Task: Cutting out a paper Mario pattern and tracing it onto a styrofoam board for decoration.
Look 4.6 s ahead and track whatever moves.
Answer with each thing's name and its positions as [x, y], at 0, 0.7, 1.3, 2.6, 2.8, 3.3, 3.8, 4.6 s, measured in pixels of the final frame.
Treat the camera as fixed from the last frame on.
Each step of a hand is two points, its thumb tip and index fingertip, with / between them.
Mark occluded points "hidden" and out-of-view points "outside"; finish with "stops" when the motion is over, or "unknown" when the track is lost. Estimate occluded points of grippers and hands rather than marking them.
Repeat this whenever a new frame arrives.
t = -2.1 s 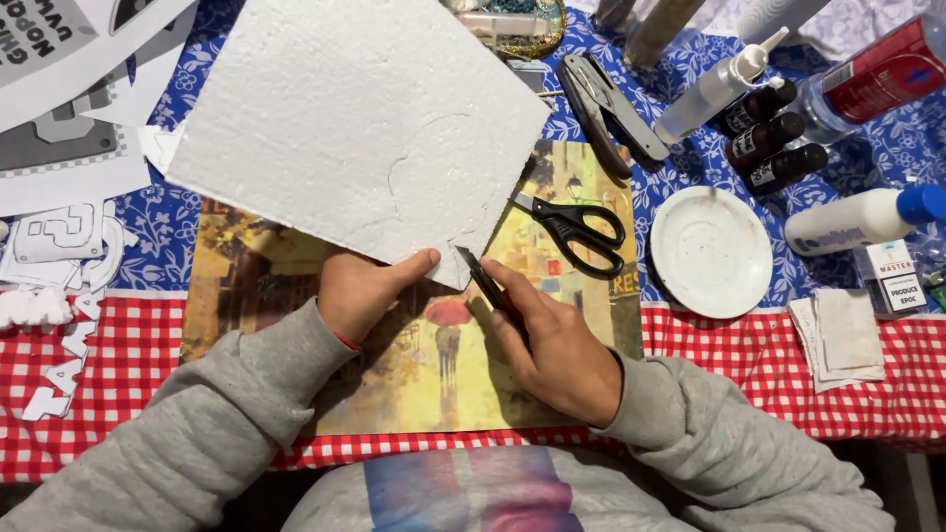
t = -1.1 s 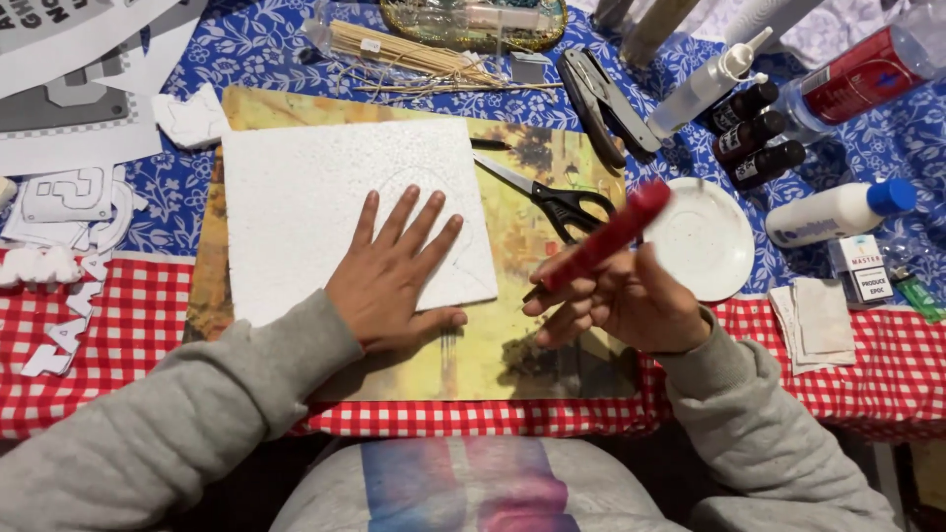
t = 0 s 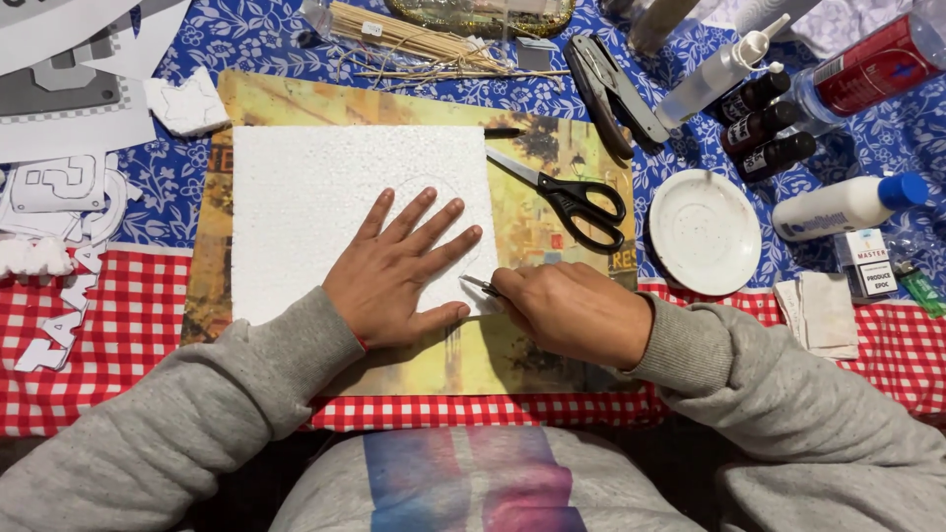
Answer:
red and black utility knife: [517, 300] [510, 298] [512, 298] [527, 321] [528, 325] [531, 335] [534, 345] [509, 303]
right hand: [509, 309]/[515, 292] [504, 301]/[512, 292] [508, 304]/[511, 300] [526, 337]/[534, 326] [526, 340]/[533, 331] [534, 351]/[539, 348] [539, 360]/[546, 355] [502, 313]/[507, 307]

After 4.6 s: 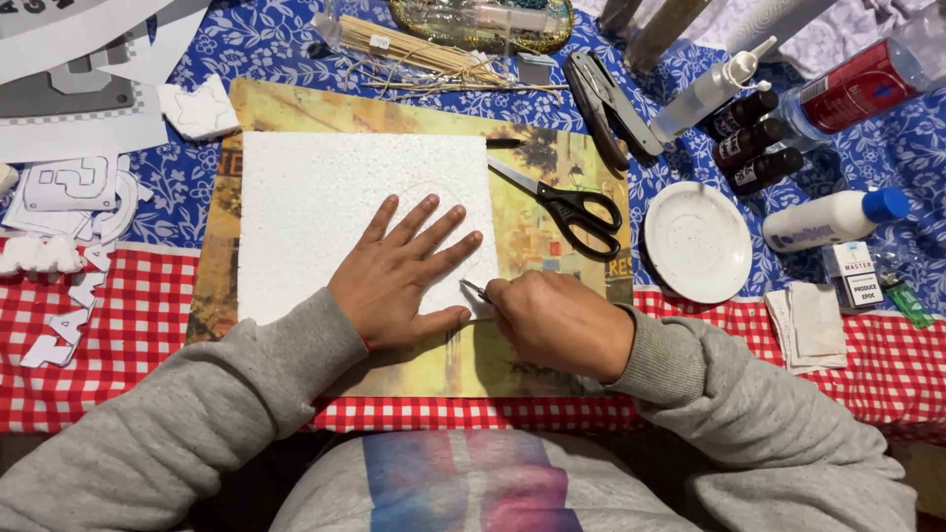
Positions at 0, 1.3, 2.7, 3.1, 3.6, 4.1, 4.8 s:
white styrofoam board: [367, 229] [368, 228] [369, 218] [397, 252] [385, 291] [381, 281] [379, 282]
red and black utility knife: [510, 307] [516, 311] [609, 366] [607, 367] [575, 304] [543, 284] [532, 280]
left hand: [465, 314]/[478, 232] [466, 313]/[479, 230] [428, 308]/[412, 201] [375, 341]/[319, 259] [437, 343]/[444, 250] [481, 305]/[488, 211] [480, 307]/[487, 212]
right hand: [503, 317]/[508, 312] [512, 315]/[517, 312] [568, 320]/[574, 334] [574, 315]/[566, 323] [542, 274]/[535, 255] [520, 280]/[531, 273] [515, 280]/[527, 280]

